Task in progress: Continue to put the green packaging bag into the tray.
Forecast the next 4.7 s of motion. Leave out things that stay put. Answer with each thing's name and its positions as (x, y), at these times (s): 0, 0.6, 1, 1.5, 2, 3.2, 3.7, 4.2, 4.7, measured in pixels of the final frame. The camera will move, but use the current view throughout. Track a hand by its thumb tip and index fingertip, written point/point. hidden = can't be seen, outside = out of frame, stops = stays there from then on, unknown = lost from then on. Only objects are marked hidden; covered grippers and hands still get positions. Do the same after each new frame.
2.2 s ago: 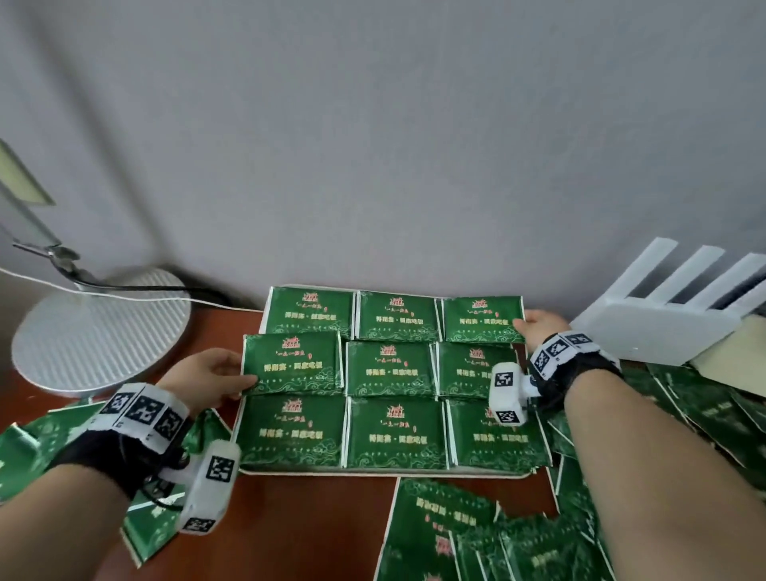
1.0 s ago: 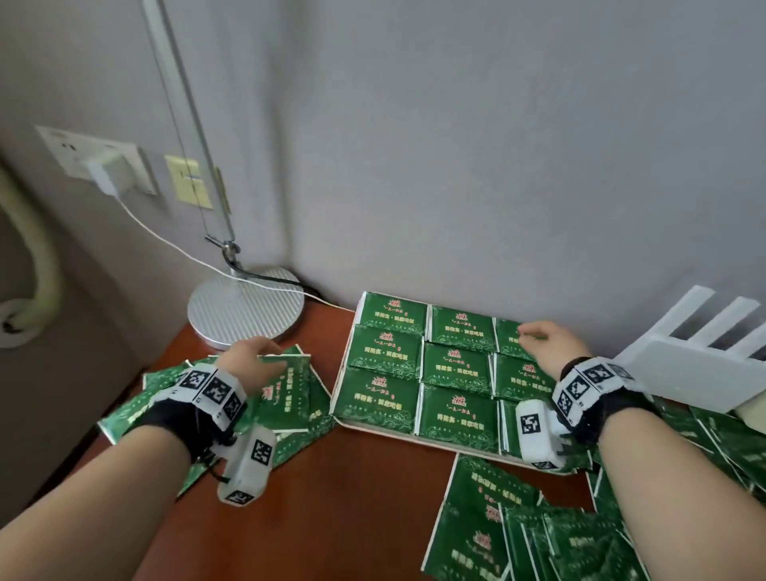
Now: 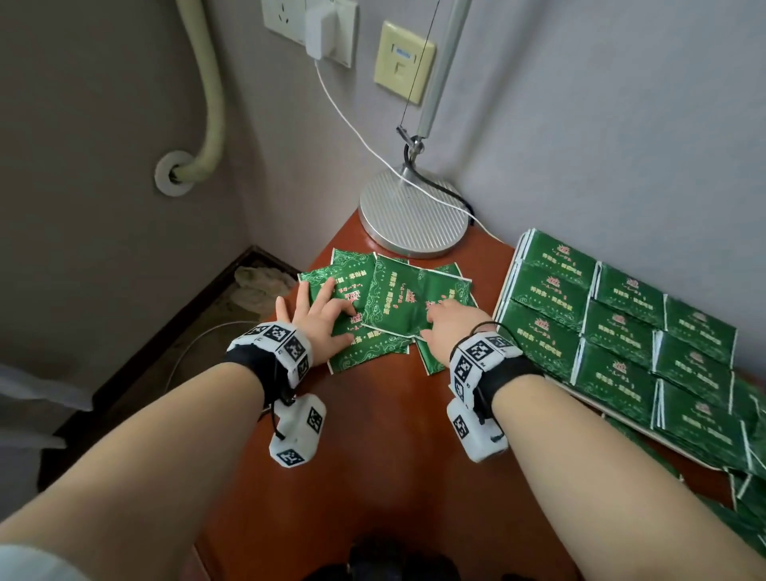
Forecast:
green packaging bag: (349, 314) (347, 311) (352, 309) (343, 335) (373, 360) (461, 330) (402, 352) (415, 347) (565, 313)
green packaging bag: (413, 297) (419, 326) (414, 344) (454, 335) (474, 370) (459, 363) (487, 375) (509, 351) (739, 353)
left hand: (352, 335)/(356, 316) (349, 337)/(319, 274) (325, 332)/(319, 297) (314, 342)/(304, 289) (338, 340)/(339, 329) (432, 332)/(424, 343) (373, 350)/(379, 303) (385, 353)/(384, 332) (533, 316)/(528, 300)
right hand: (427, 322)/(427, 315) (421, 354)/(448, 291) (451, 338)/(459, 323) (496, 356)/(508, 291) (517, 367)/(509, 357) (497, 350)/(495, 337) (513, 394)/(514, 380) (539, 376)/(535, 368) outside

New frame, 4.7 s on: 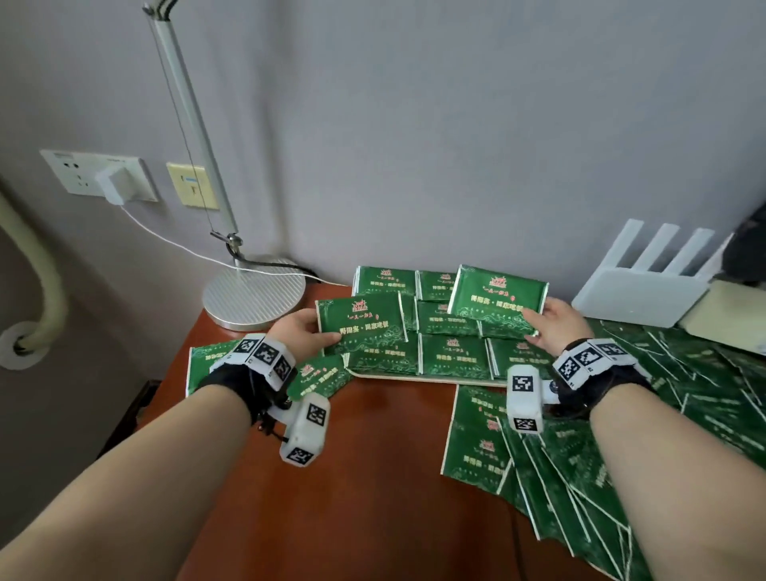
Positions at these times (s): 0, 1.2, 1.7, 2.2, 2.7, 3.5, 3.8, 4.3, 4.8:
green packaging bag: (361, 321) (449, 313) stops
green packaging bag: (498, 297) (512, 324) stops
green packaging bag: (213, 363) (213, 363) (213, 363) (228, 366) (259, 438) (275, 466) (280, 446) (299, 475) (305, 476)
green packaging bag: (485, 437) (485, 437) (485, 437) (485, 437) (459, 447) (433, 467) (419, 470) (422, 468) (433, 452)
left hand: (341, 334)/(340, 323) (423, 309)/(421, 311) (418, 302)/(412, 301) (281, 402)/(261, 362) (284, 476)/(289, 447) (241, 487)/(229, 470) (249, 450)/(241, 448) (259, 474)/(263, 404) (263, 497)/(282, 445)
right hand: (521, 310)/(521, 303) (542, 321)/(543, 318) (547, 321)/(548, 318) (480, 378)/(474, 374) (422, 486)/(415, 453) (464, 506)/(489, 460) (439, 491)/(473, 461) (443, 492)/(467, 456) (453, 467)/(446, 436)

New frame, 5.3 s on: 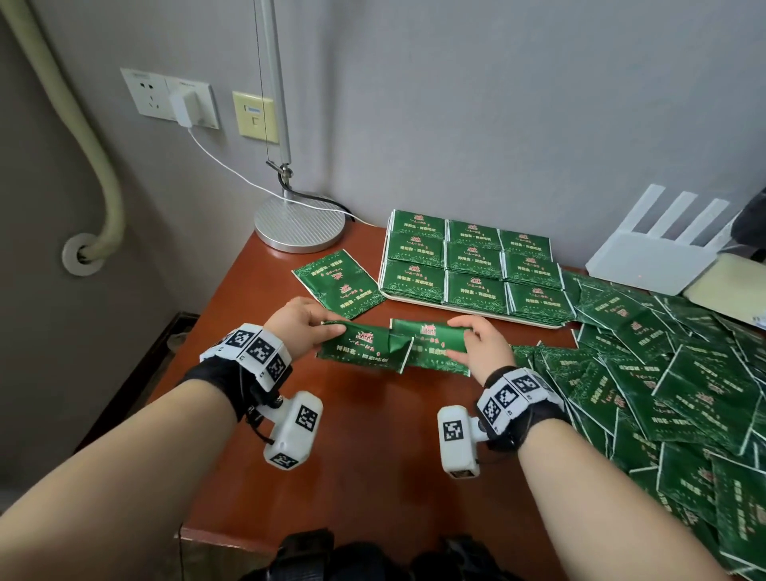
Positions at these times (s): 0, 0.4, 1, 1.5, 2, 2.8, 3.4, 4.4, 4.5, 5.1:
green packaging bag: (365, 346) (377, 353) (370, 358) (351, 373) (395, 381) (392, 365) (405, 364) (414, 244) stops
green packaging bag: (431, 345) (434, 342) (439, 343) (443, 355) (419, 360) (429, 356) (445, 343) (421, 281) (417, 280) (411, 278)
left hand: (341, 326)/(346, 326) (354, 321)/(359, 330) (339, 352)/(340, 340) (321, 368)/(327, 358) (366, 369)/(376, 363) (358, 356)/(365, 344) (375, 359)/(380, 353) (391, 241)/(383, 242) (391, 241)/(383, 241) (354, 276)/(341, 260)
right hand: (463, 331)/(446, 326) (418, 339)/(419, 345) (443, 354)/(442, 324) (463, 367)/(462, 354) (436, 358)/(439, 358) (448, 367)/(447, 354) (467, 351)/(465, 344) (444, 277)/(447, 278) (440, 276)/(442, 277) (460, 272)/(455, 273)

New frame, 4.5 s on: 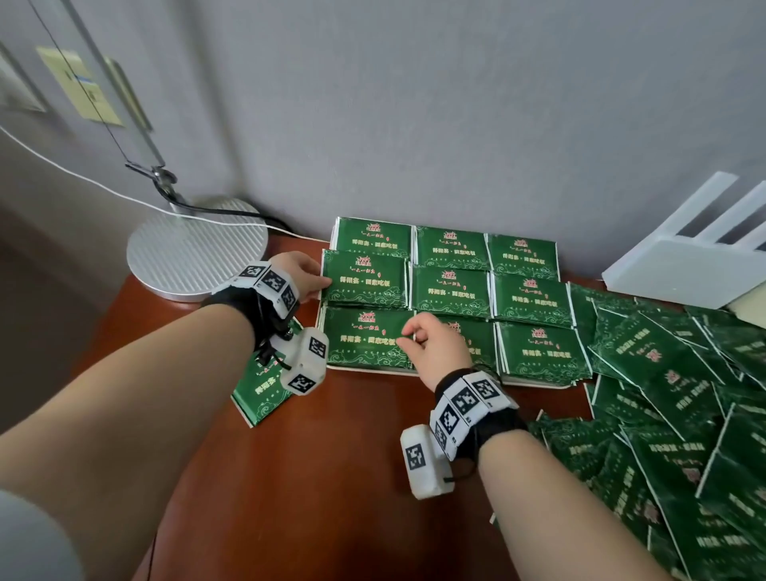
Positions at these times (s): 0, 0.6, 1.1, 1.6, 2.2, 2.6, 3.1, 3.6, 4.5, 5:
green packaging bag: (263, 386) (262, 357) (229, 401) (329, 550) (403, 573) (404, 579) (397, 575) (399, 579) (404, 569) (408, 506)
green packaging bag: hidden hidden (528, 499) (528, 499) (539, 525) (504, 543) (490, 519) (501, 529) (530, 502) (533, 473)
left hand: (330, 278)/(321, 274) (275, 340)/(259, 310) (230, 435)/(251, 391) (302, 573)/(307, 544) outside/(348, 524) outside/(360, 538) (353, 575)/(358, 549) outside/(330, 505) (352, 567)/(355, 530) (359, 516)/(351, 483)
right hand: (401, 333)/(404, 330) (427, 337)/(421, 334) (499, 516)/(518, 465) (490, 559)/(485, 497) outside/(518, 523) outside/(456, 548) (494, 537)/(516, 450) (540, 523)/(542, 455) (567, 526)/(554, 487) (574, 496)/(578, 461)

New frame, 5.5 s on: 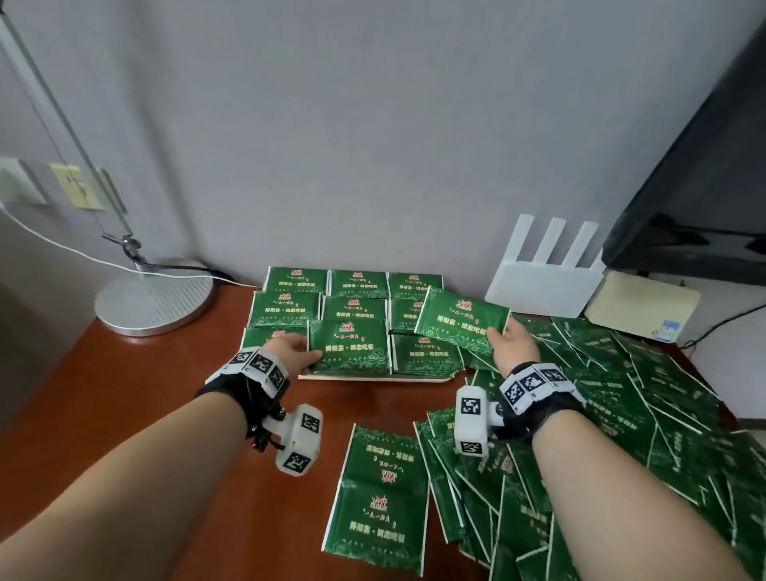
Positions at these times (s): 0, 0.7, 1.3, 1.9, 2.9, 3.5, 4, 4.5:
green packaging bag: (462, 320) (426, 350) stops
green packaging bag: hidden hidden hidden hidden (585, 558) (582, 546) outside (537, 553)
green packaging bag: hidden hidden hidden hidden outside (674, 574) (659, 507) (665, 508)
left hand: (322, 352)/(313, 354) (331, 343)/(324, 347) (320, 344)/(321, 348) (355, 356)/(339, 322) outside/(554, 524) (574, 553)/(545, 516) (530, 576)/(504, 539) (520, 563)/(493, 531)
right hand: (489, 329)/(494, 328) (454, 344)/(460, 336) (453, 346)/(461, 337) (467, 315)/(491, 288) outside/(670, 525) (701, 559)/(686, 524) (701, 539)/(682, 506) (720, 548)/(695, 476)

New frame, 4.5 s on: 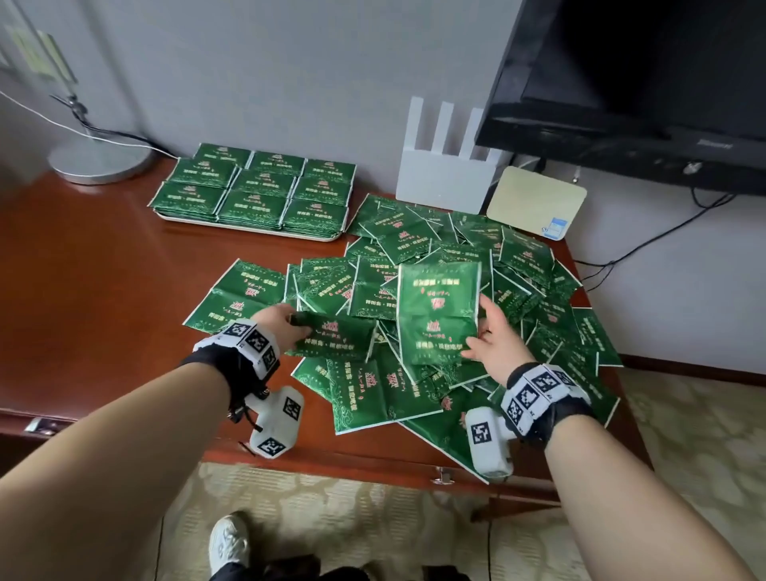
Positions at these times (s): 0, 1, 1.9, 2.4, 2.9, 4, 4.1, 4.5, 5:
green packaging bag: (332, 335) (299, 284) (208, 261) (205, 202) (196, 134) (220, 153) (220, 153) (214, 148) (214, 148)
green packaging bag: (438, 313) (354, 271) (293, 262) (290, 188) (261, 128) (269, 156) stops
left hand: (308, 332)/(303, 319) (311, 274)/(299, 277) (180, 263)/(189, 257) (177, 210)/(170, 212) (168, 137)/(172, 144) (196, 156)/(194, 158) (195, 155)/(192, 157) (180, 138)/(176, 130) (213, 259)/(232, 254)
right hand: (469, 340)/(469, 292) (385, 285)/(398, 223) (318, 278)/(333, 271) (318, 209)/(329, 202) (284, 142)/(293, 140) (295, 165)/(308, 165) (295, 166)/(308, 166) (289, 135)/(309, 126) (310, 260)/(329, 246)

